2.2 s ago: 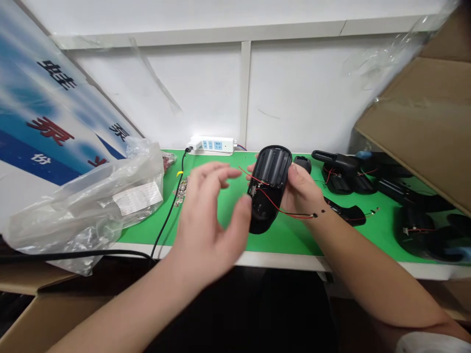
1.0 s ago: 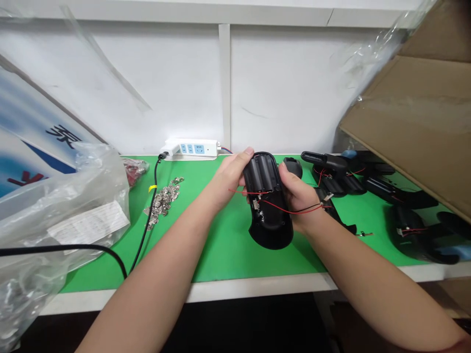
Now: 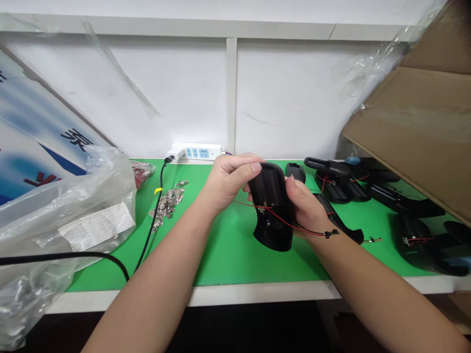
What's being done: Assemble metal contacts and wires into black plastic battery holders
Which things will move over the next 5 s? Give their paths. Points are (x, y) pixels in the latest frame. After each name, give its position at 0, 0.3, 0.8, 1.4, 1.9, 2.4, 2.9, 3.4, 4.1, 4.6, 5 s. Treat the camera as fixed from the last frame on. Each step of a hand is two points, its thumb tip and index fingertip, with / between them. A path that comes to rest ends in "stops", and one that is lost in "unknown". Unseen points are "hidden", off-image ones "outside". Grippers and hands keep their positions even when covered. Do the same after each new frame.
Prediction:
black plastic battery holder with wires: (271, 206) (270, 206) (267, 206) (278, 199) (282, 186) (287, 182) (282, 186) (276, 172) (263, 188) (274, 182) (272, 185)
left hand: (264, 164)/(269, 176) (264, 165)/(266, 182) (260, 155)/(261, 179) (255, 148)/(279, 155) (279, 184)/(275, 160) (282, 188)/(276, 190) (272, 185)/(264, 188) (271, 174)/(261, 178) (255, 185)/(249, 193) (269, 181)/(257, 189) (269, 188)/(257, 194)
right hand: (287, 174)/(253, 189) (285, 179)/(250, 190) (280, 178)/(250, 188) (299, 154)/(256, 176) (304, 152)/(273, 160) (298, 171)/(286, 150) (255, 206)/(284, 148) (258, 195)/(279, 156) (261, 207)/(266, 163) (260, 210)/(269, 166) (260, 212)/(261, 175)

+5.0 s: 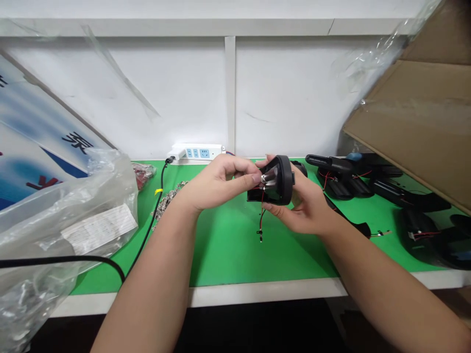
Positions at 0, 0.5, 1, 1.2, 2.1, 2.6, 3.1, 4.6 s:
black plastic battery holder with wires: (274, 181) (267, 186) (270, 185) (275, 178) (281, 189) (281, 179) (264, 199) (276, 197)
left hand: (271, 184)/(259, 191) (269, 189)/(262, 194) (269, 186)/(262, 195) (275, 181)/(268, 189) (278, 180)/(271, 196) (280, 175)/(270, 196) (268, 190)/(241, 206) (271, 199)/(255, 213)
right hand: (263, 209)/(263, 171) (262, 214)/(271, 165) (268, 216)/(276, 161) (270, 212)/(280, 155) (267, 211)/(274, 163) (268, 214)/(269, 169) (266, 221)/(270, 170) (270, 227)/(261, 197)

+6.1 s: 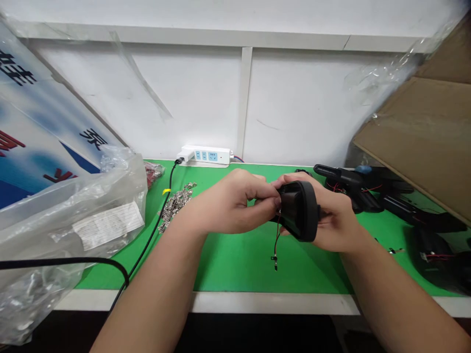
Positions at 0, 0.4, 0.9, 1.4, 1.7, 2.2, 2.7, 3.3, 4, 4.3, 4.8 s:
black plastic battery holder with wires: (297, 210) (288, 208) (290, 213) (295, 217) (284, 196) (282, 199) (299, 180) (286, 180) (293, 176) (295, 174) (300, 178)
left hand: (276, 206)/(262, 222) (278, 207)/(260, 220) (279, 208)/(252, 220) (280, 221)/(247, 223) (281, 202)/(263, 207) (279, 208)/(258, 204) (295, 200)/(269, 202) (276, 186)/(268, 199) (283, 181)/(275, 198) (282, 184)/(279, 202) (289, 189)/(276, 204)
right hand: (279, 233)/(282, 184) (280, 231)/(276, 193) (280, 234)/(274, 203) (277, 245)/(279, 199) (277, 223)/(299, 173) (275, 222)/(293, 172) (281, 218)/(284, 173) (286, 205)/(271, 169) (290, 201)/(276, 167) (287, 201)/(279, 171) (284, 210)/(280, 181)

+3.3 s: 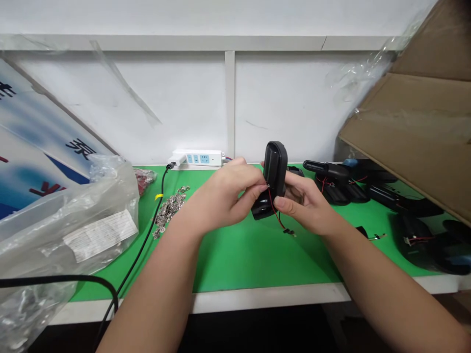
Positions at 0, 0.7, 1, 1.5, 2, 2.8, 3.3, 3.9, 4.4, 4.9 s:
black plastic battery holder with wires: (272, 179) (278, 175) (280, 173) (285, 177) (289, 169) (283, 182) (283, 193) (287, 189) (291, 186) (299, 215)
left hand: (263, 186)/(256, 199) (269, 180)/(263, 197) (268, 183)/(266, 201) (275, 188)/(264, 203) (280, 183)/(262, 197) (268, 199)/(265, 214) (262, 209)/(268, 221) (270, 203)/(264, 216) (286, 195)/(265, 213) (282, 217)/(263, 223)
right hand: (272, 204)/(258, 170) (277, 200)/(263, 167) (274, 200)/(265, 171) (272, 208)/(266, 180) (273, 204)/(273, 164) (275, 217)/(267, 190) (280, 224)/(275, 174) (275, 221)/(270, 190) (273, 213)/(273, 186) (273, 232)/(285, 178)

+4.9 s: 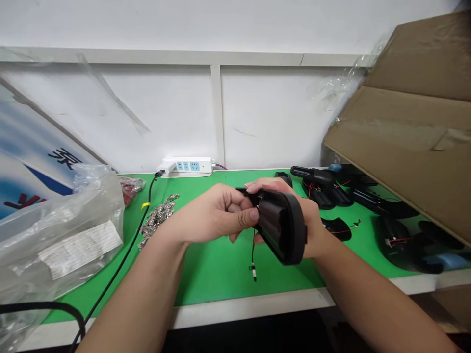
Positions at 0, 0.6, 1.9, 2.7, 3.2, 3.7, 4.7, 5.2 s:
black plastic battery holder with wires: (278, 224) (250, 189) (210, 219) (212, 214) (227, 205) (231, 209) (227, 210) (230, 216)
small metal battery contact: hidden hidden hidden hidden (234, 178) (236, 176) (227, 189) (228, 186)
left hand: (264, 226)/(246, 232) (234, 164)/(255, 179) (209, 211)/(243, 210) (196, 173)/(239, 194) (214, 178)/(236, 187) (221, 182)/(243, 186) (218, 182)/(239, 186) (223, 186)/(242, 196)
right hand: (255, 241)/(259, 190) (242, 215)/(249, 176) unknown

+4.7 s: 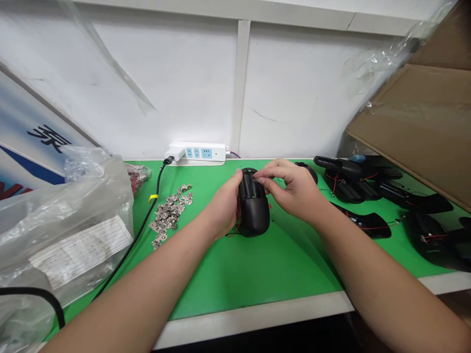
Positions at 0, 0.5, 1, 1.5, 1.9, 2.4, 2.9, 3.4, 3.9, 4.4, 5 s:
black plastic battery holder with wires: (252, 202) (256, 209) stops
left hand: (243, 169)/(266, 175) (249, 175)/(270, 187) (249, 175)/(270, 185) (249, 174)/(271, 183) (251, 173)/(270, 183) (254, 168)/(269, 180) (256, 171)/(268, 181) (256, 171)/(268, 184) (253, 169)/(270, 183) (255, 169)/(272, 186) (258, 171)/(271, 182)
right hand: (261, 179)/(253, 180) (262, 177)/(260, 165) (263, 178)/(257, 181) (261, 179)/(256, 182) (256, 181)/(258, 173) (262, 175)/(257, 187) (260, 176)/(262, 197) (262, 179)/(266, 200) (265, 178)/(262, 199) (263, 180)/(256, 195) (261, 176)/(269, 203)

